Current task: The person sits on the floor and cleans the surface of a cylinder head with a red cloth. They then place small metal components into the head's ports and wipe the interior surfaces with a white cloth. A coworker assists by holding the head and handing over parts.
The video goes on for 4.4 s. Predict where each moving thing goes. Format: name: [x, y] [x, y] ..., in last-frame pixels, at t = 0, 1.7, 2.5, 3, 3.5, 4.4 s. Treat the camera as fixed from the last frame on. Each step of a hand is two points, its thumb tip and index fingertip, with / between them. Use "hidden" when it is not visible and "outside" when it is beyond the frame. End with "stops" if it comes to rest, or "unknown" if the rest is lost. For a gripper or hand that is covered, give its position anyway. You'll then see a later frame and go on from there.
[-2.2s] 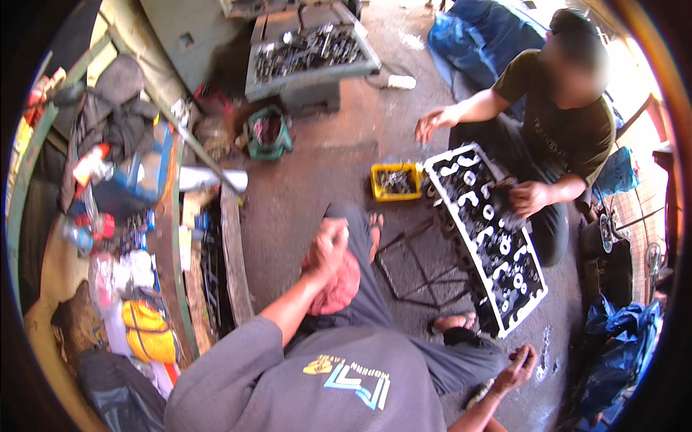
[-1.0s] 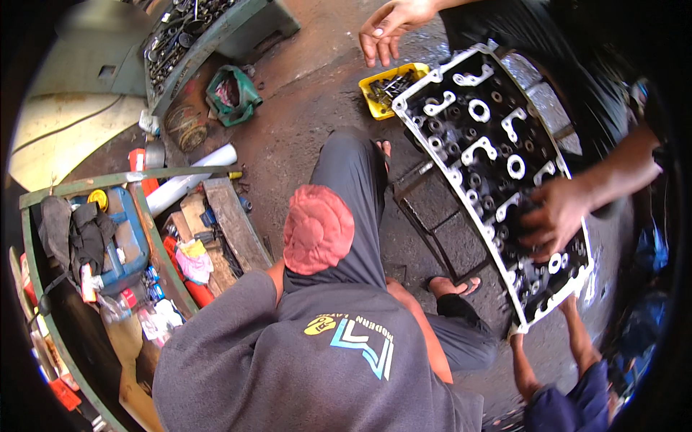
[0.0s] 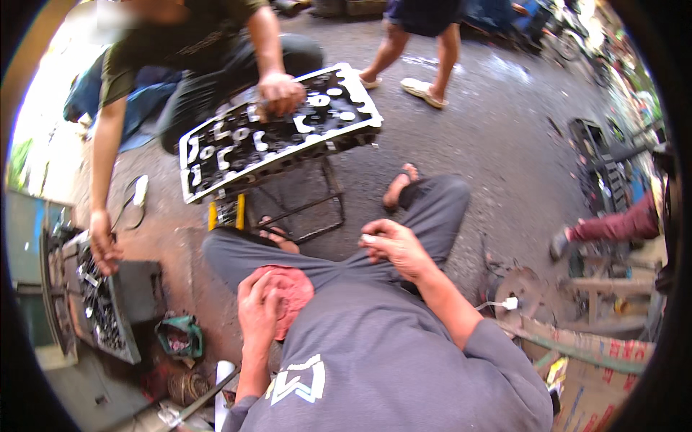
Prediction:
small metal valve stem seal: hidden hidden [336, 222] [328, 222] [256, 199] [267, 192]
left hand: [276, 293]/[272, 275] [321, 225]/[322, 222] [340, 227]/[337, 222] [329, 223]/[330, 218] [249, 209]/[251, 194] [270, 201]/[263, 189]

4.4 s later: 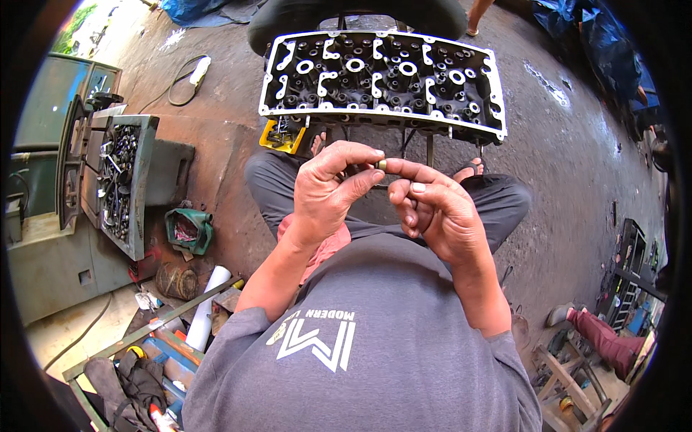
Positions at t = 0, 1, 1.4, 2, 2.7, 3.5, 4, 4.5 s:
small metal valve stem seal: [382, 164] [410, 128] [443, 67] [445, 65] [448, 63] hidden hidden hidden
left hand: [379, 176]/[378, 157] [412, 125]/[409, 128] [435, 72]/[435, 67] [430, 74]/[431, 72] [440, 69]/[446, 58] [245, 119]/[250, 115] [249, 117]/[258, 111] [253, 114]/[261, 108]
right hand: [417, 186]/[391, 166] [487, 131]/[485, 115] [528, 93]/[524, 87] [522, 89]/[518, 85] [510, 98]/[506, 98] [450, 81]/[462, 80] [453, 82]/[466, 79] [464, 69]/[471, 70]

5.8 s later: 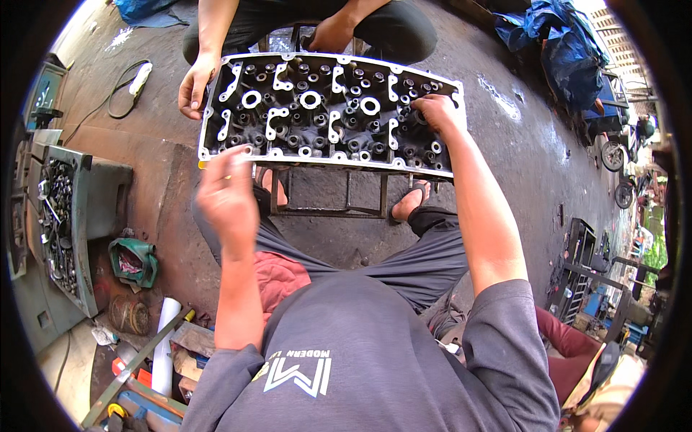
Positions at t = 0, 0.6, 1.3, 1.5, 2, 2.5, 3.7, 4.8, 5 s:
left hand: [239, 157]/[243, 148] [402, 105]/[395, 95] [394, 108]/[391, 108] [392, 105]/[388, 104] [397, 108]/[391, 103] [400, 106]/[389, 102] [234, 196]/[214, 187] stops

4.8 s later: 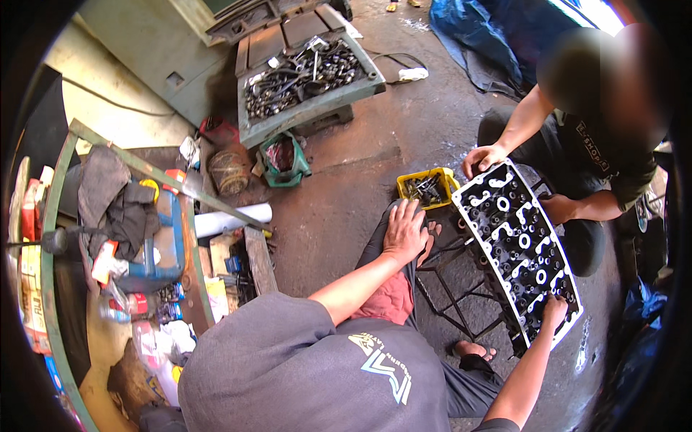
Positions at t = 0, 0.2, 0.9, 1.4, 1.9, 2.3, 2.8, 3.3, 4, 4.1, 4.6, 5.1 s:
clear plastic bag of small parts: hidden hidden hidden hidden hidden hidden [149, 343] [149, 343] [149, 343] [149, 343] [143, 325] [147, 318]
left hand: [425, 230]/[422, 212] [425, 230]/[422, 212] [422, 227]/[418, 208] [425, 226]/[422, 209] [417, 223]/[416, 207] [354, 246]/[354, 233] [375, 226]/[372, 205] [373, 242]/[369, 228] [278, 253]/[275, 252] [200, 282]/[198, 281] [141, 326]/[139, 326] [122, 306]/[121, 301]
right hand: [549, 293]/[552, 300] [550, 292]/[554, 298] [556, 297]/[561, 294] [518, 393]/[519, 397] [509, 389]/[510, 392] [519, 365]/[519, 368] [507, 336]/[499, 335] [516, 356]/[507, 353] [516, 355]/[507, 352] [517, 357]/[508, 353] [516, 364]/[508, 357] [521, 364]/[514, 360]

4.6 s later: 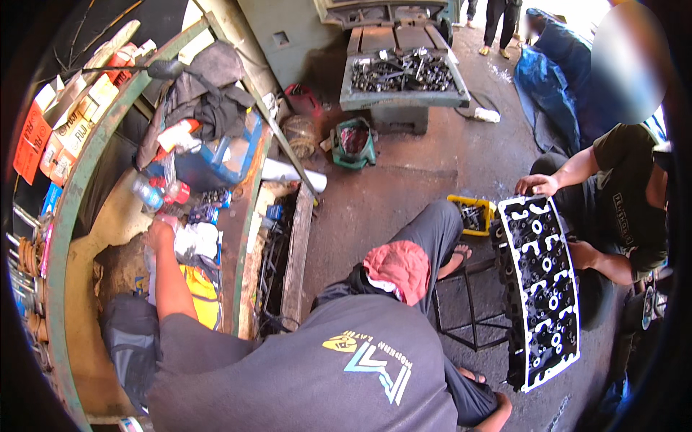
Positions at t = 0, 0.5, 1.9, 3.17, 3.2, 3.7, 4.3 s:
clear plastic bag of small parts: [164, 224] [183, 205] [517, 289] [488, 302] [489, 300] [496, 336] [490, 306]
left hand: [162, 224]/[159, 224] [165, 184]/[165, 182] [491, 286]/[499, 289] [472, 301]/[483, 304] [473, 300]/[483, 303] [487, 320]/[496, 325] [484, 301]/[484, 304]
right hand: [504, 392]/[498, 385] [505, 399]/[499, 395] [514, 311]/[535, 311] [482, 323]/[484, 327] [483, 323]/[485, 327] [492, 344]/[497, 348] [479, 332]/[481, 336]

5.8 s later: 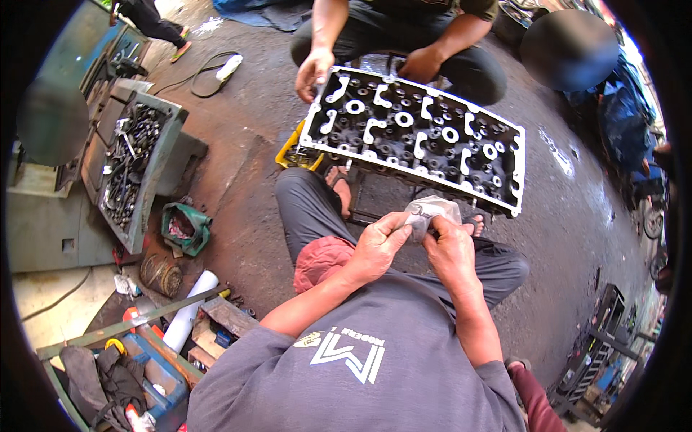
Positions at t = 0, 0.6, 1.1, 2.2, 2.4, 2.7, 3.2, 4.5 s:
clear plastic bag of small parts: [429, 216] [354, 109] [349, 127] [372, 136] stops
small metal valve stem seal: hidden hidden hidden [426, 253] [408, 243] [418, 251] [409, 249] [507, 277]
left hand: [411, 229]/[419, 220] [346, 120]/[344, 118] [358, 151]/[361, 144] [426, 252]/[425, 248] [413, 245]/[413, 241] [426, 251]/[426, 248] [420, 248]/[420, 245] [502, 287]/[510, 266]
right hand: [427, 233]/[431, 229] [361, 119]/[371, 120] [387, 138]/[387, 123] [538, 308]/[540, 313] [562, 412]/[570, 410] unknown

